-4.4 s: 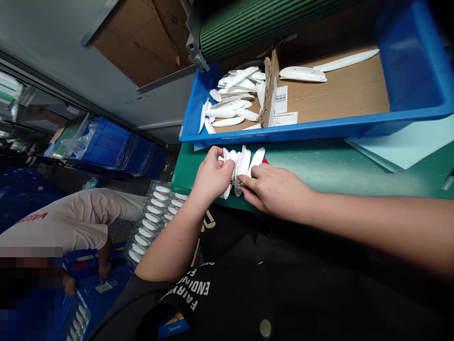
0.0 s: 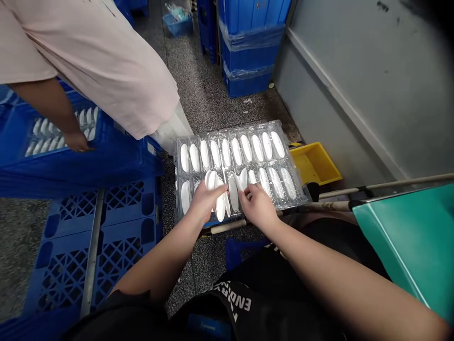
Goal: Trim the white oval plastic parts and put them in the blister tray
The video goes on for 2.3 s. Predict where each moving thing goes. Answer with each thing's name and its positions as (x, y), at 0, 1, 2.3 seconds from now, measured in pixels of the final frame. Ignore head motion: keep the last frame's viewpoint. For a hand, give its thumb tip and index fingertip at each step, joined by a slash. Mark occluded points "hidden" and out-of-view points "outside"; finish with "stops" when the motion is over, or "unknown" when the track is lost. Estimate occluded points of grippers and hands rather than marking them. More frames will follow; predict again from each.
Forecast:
bunch of white oval plastic parts: (218, 194) (241, 193) (253, 189)
white oval plastic part: (243, 181) (258, 185) (258, 185)
white oval plastic part: hidden (277, 179) (287, 173)
left hand: (229, 185)/(220, 181) (252, 183)/(243, 177) (262, 183)/(253, 178)
right hand: (243, 192)/(247, 198) (270, 187)/(272, 192) (286, 180)/(289, 179)

